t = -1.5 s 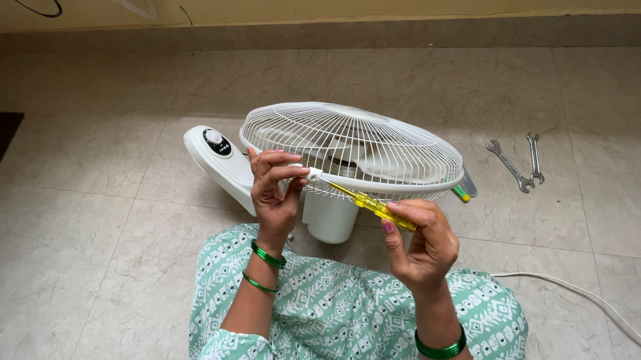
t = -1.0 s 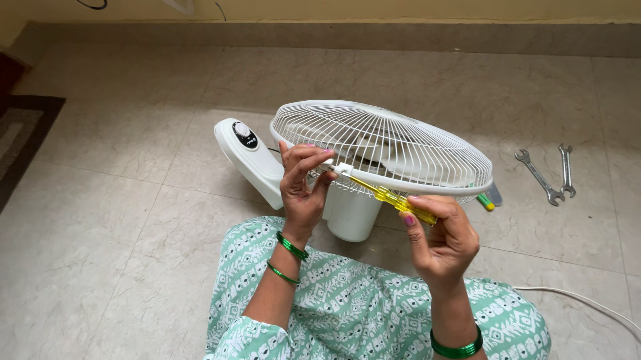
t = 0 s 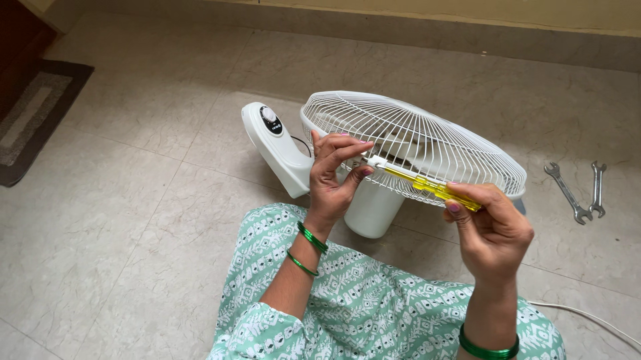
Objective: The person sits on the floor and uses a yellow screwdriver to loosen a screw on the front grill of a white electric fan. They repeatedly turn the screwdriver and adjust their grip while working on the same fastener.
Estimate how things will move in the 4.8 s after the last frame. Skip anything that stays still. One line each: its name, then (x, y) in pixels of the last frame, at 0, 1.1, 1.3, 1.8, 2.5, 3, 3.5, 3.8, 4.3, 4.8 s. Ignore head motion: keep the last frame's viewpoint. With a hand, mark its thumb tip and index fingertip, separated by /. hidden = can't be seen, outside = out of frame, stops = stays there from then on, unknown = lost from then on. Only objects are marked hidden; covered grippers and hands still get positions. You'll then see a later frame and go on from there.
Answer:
yellow screwdriver: (430, 186) (422, 181) (421, 183) (417, 179) (424, 175) (418, 176) stops
left hand: (375, 171)/(372, 149) (375, 187)/(345, 122) (396, 192)/(389, 152) (382, 177)/(401, 168) (366, 171)/(348, 137) (366, 170)/(346, 135) (377, 169)/(379, 148) (383, 172)/(381, 150) (374, 170)/(378, 151) (383, 174)/(388, 152)
right hand: (449, 201)/(454, 185) (434, 192)/(437, 186) (431, 193)/(431, 187) (437, 193)/(453, 171) (453, 180)/(459, 171) (445, 195)/(450, 190) (448, 191)/(449, 197) (447, 190)/(452, 184) (471, 188)/(475, 174) (463, 201)/(473, 183)

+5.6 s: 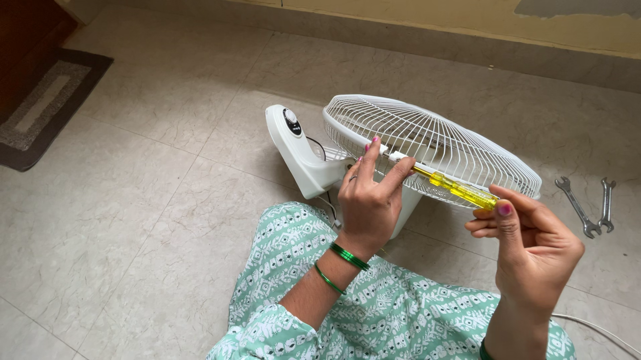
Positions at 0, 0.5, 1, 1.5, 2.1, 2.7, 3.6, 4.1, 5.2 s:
left hand: (401, 176)/(411, 156) (397, 172)/(377, 131) (396, 177)/(366, 135) (403, 169)/(405, 155) (405, 173)/(407, 160) (403, 175)/(376, 130) (402, 173)/(376, 131) (413, 178)/(427, 164) (405, 172)/(385, 131)
right hand: (499, 201)/(498, 185) (490, 205)/(494, 192) (487, 208)/(498, 194) (478, 213)/(481, 211) (492, 207)/(493, 189) (492, 208)/(499, 191) (480, 208)/(485, 202) (469, 216)/(477, 197) (487, 209)/(492, 205)

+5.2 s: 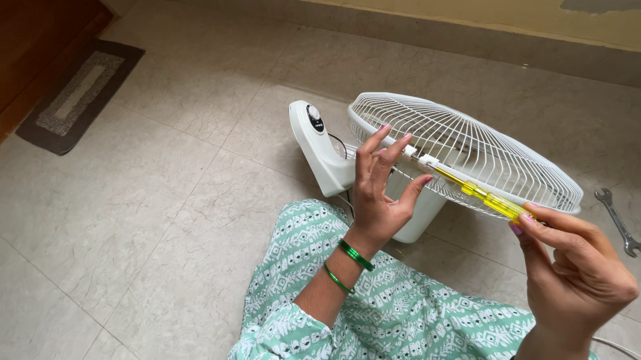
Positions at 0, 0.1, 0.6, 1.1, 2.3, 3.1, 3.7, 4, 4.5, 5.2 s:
left hand: (430, 179)/(411, 136) (435, 181)/(423, 144) (425, 179)/(440, 166) (428, 177)/(416, 145) (441, 188)/(447, 174) (441, 192)/(441, 169) (476, 211)/(496, 180) (462, 212)/(491, 186) (457, 213)/(489, 185) (467, 209)/(494, 182)
right hand: (518, 223)/(525, 219) (517, 227)/(527, 220) (516, 228)/(536, 204) (522, 221)/(535, 210) (518, 225)/(532, 228) (517, 223)/(530, 205) (511, 218)/(527, 204) (510, 220)/(544, 198) (522, 219)/(529, 210) (537, 233)/(547, 225)

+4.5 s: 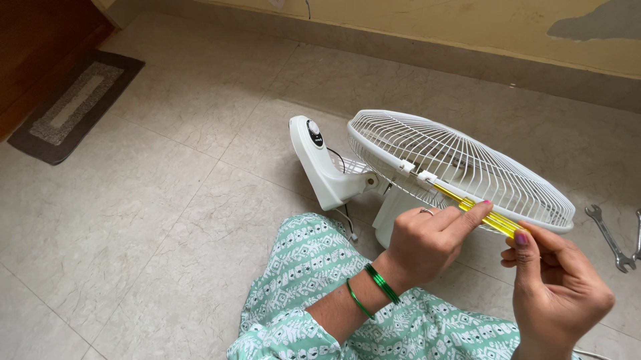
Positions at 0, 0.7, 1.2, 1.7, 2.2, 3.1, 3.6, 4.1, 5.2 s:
yellow screwdriver: (479, 211) (486, 214) (493, 221) (489, 218) (489, 216) (489, 217) (488, 219) stops
left hand: (459, 226)/(491, 200) (469, 222)/(495, 197) (467, 223)/(488, 202) (470, 223)/(491, 198) (466, 218)/(485, 188) (450, 223)/(482, 193) (466, 220)/(485, 192) (466, 217)/(478, 183) (467, 219)/(478, 185)
right hand: (522, 233)/(528, 224) (535, 247)/(544, 239) (600, 233)/(591, 220) (547, 242)/(551, 236) (544, 248)/(555, 249) (554, 245)/(547, 231) (537, 249)/(541, 236) (532, 252)/(538, 232) (526, 249)/(541, 233)

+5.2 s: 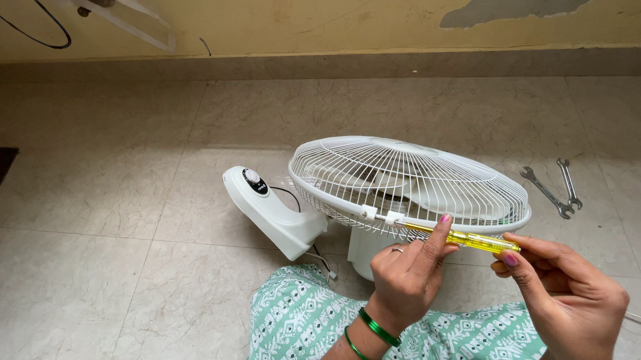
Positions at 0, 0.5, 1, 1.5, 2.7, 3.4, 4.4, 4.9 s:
yellow screwdriver: (460, 237) (461, 239) (466, 243) (465, 242) (465, 242) (464, 246) stops
left hand: (446, 246)/(448, 214) (448, 246)/(451, 214) (435, 252)/(455, 223) (465, 260)/(452, 222) (432, 256)/(450, 227) (450, 258)/(461, 234) (447, 259)/(463, 237) (454, 259)/(467, 238)
right hand: (509, 257)/(515, 235) (508, 262)/(515, 242) (524, 262)/(526, 233) (515, 259)/(515, 242) (525, 253)/(519, 231) (519, 262)/(518, 247) (512, 269)/(515, 250) (510, 273)/(512, 260)

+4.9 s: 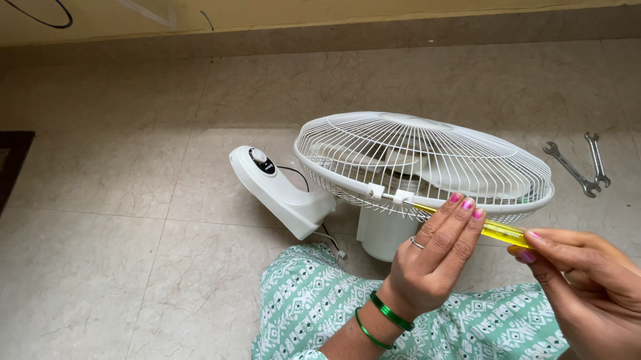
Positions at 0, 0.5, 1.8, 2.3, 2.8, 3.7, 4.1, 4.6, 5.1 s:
yellow screwdriver: (478, 225) (480, 223) (502, 220) (509, 220) (490, 232) (485, 232) stops
right hand: (527, 249)/(530, 236) (546, 237)/(537, 219) (545, 242)/(550, 228) (550, 235)/(554, 222) (561, 260)/(564, 242) (549, 263)/(554, 251) (554, 254)/(552, 233) (541, 258)/(550, 238) (546, 262)/(549, 248)

